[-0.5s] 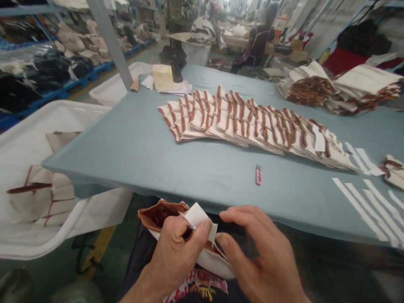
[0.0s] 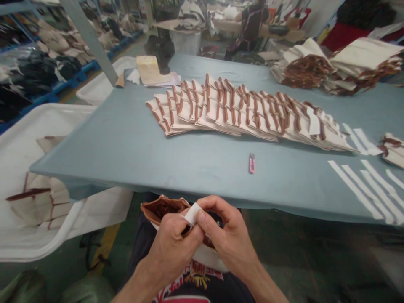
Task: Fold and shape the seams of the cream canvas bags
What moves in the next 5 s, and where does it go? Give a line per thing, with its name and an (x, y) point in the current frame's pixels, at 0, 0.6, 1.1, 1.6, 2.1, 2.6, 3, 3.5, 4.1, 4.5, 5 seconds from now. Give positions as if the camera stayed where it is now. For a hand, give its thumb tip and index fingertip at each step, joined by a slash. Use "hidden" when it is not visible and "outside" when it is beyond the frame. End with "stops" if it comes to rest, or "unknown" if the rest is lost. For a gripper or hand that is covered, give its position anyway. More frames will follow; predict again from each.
cream canvas bag with brown lining: (183, 234) (189, 235) (180, 241) (183, 232) (178, 230) (177, 229) (176, 229) (176, 220) (178, 228) (188, 241) (187, 262)
white fabric strip: (194, 216) (208, 213) (193, 226) (200, 240) (194, 223) (194, 222) (196, 222) (198, 223) (195, 241) (200, 251) (203, 262)
left hand: (198, 222)/(188, 244) (170, 207)/(181, 228) (173, 236)/(168, 258) (184, 210)/(186, 227) (181, 207)/(177, 228) (181, 206)/(180, 225) (180, 205)/(179, 224) (180, 214)/(184, 221) (176, 226)/(178, 237) (182, 233)/(178, 237) (182, 237)/(186, 243)
right hand: (196, 213)/(193, 214) (210, 206)/(207, 215) (192, 221)/(193, 229) (195, 232)/(201, 246) (188, 214)/(192, 224) (189, 212)/(190, 220) (187, 210)/(188, 217) (187, 210)/(188, 215) (179, 223)/(189, 225) (186, 229)/(196, 231) (189, 241)/(185, 206)

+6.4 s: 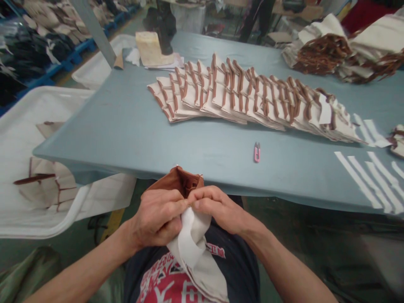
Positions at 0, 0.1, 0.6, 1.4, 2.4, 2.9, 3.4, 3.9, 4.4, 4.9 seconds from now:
cream canvas bag with brown lining: (193, 232) (192, 234) (187, 228) (188, 229) (198, 242) (182, 225) (208, 229) (199, 224) (196, 246) (197, 248)
white fabric strip: (189, 241) (189, 242) (201, 244) (199, 257) (189, 259) (151, 235) (199, 250) (191, 249) (173, 277) (169, 269)
left hand: (180, 215)/(191, 217) (178, 217)/(188, 217) (184, 207)/(169, 229) (183, 233)/(165, 243) (186, 228)/(158, 244) (143, 192)/(114, 214) (204, 195)/(204, 189) (195, 190)/(189, 196) (205, 215)/(198, 221) (190, 200)/(192, 215)
right hand: (194, 209)/(195, 217) (194, 212)/(195, 222) (198, 214)/(196, 222) (190, 230)/(196, 234) (193, 226)/(188, 228) (210, 193)/(210, 192) (230, 200)/(235, 203) (218, 186)/(227, 194) (201, 225)/(218, 214) (204, 203)/(213, 209)

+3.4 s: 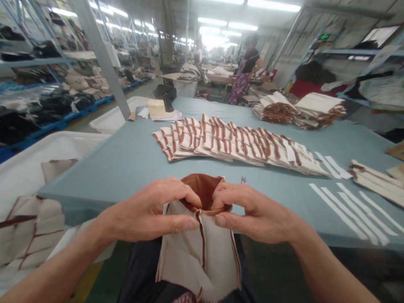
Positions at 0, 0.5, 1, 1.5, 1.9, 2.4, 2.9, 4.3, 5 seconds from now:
cream canvas bag with brown lining: (199, 244) (193, 247) (190, 267) (191, 270) (184, 271) (184, 264) (183, 265) (189, 253) (190, 252)
white fabric strip: (193, 261) (187, 268) (172, 293) (168, 289) (164, 290) (160, 285) (160, 281) (168, 271) (166, 261)
left hand: (196, 218)/(196, 215) (190, 218)/(186, 222) (198, 238)/(193, 245) (186, 226)/(188, 240) (175, 232)/(173, 242) (182, 229)/(176, 236) (173, 229)/(172, 238) (182, 231)/(185, 231) (201, 214)/(183, 236)
right hand: (211, 219)/(218, 225) (207, 214)/(214, 221) (195, 247)/(208, 239) (198, 230)/(204, 234) (193, 231)/(197, 236) (191, 230)/(198, 238) (191, 234)/(198, 235) (197, 231)/(197, 235) (195, 224)/(209, 236)

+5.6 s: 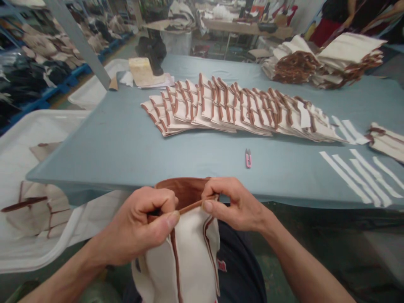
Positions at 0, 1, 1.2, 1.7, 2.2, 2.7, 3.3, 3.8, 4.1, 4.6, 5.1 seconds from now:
cream canvas bag with brown lining: (180, 246) (203, 250) (202, 247) (201, 247) (200, 249) (208, 242) (204, 241) (197, 245) (191, 252) (176, 261) (166, 265)
left hand: (174, 211)/(150, 226) (199, 222)/(189, 216) (199, 210)/(193, 216) (197, 207)/(185, 227) (181, 204)/(177, 222) (190, 209)/(191, 219) (189, 211)/(188, 218) (196, 212)/(186, 224) (198, 220)/(175, 233) (165, 233)/(128, 248) (119, 221)/(132, 242)
right hand: (202, 205)/(209, 212) (195, 214)/(210, 222) (199, 208)/(212, 213) (192, 225)/(208, 219) (190, 212)/(202, 215) (202, 209)/(207, 211) (207, 212)/(208, 218) (203, 214)/(202, 223) (196, 222)/(202, 227) (208, 215)/(216, 216) (185, 232)/(200, 226)

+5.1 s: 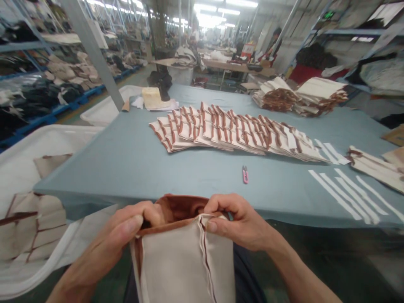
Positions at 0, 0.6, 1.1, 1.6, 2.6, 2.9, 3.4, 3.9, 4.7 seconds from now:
cream canvas bag with brown lining: (183, 257) (220, 245) (219, 238) (209, 242) (200, 238) (205, 239) (211, 238) stops
left hand: (149, 215)/(149, 241) (210, 219)/(203, 223) (208, 212)/(204, 221) (199, 215)/(198, 227) unknown
right hand: (200, 227)/(208, 228) (209, 216)/(218, 216) (212, 216)/(219, 217) (206, 212)/(217, 222) (202, 209)/(213, 214) (205, 206)/(216, 212) (216, 215)/(215, 224) (213, 215)/(220, 227) (211, 203)/(220, 217)

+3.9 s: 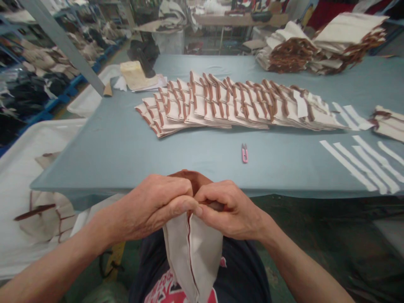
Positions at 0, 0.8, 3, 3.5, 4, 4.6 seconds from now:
cream canvas bag with brown lining: (193, 236) (187, 239) hidden hidden hidden (150, 221)
white fabric strip: (301, 106) (301, 106) (301, 106) (295, 94) (229, 142) (189, 188)
right hand: (193, 208)/(202, 220) (181, 200)/(201, 210) (293, 92)/(298, 91) (286, 88)/(287, 89) (235, 134)/(225, 129) (168, 185)/(181, 197)

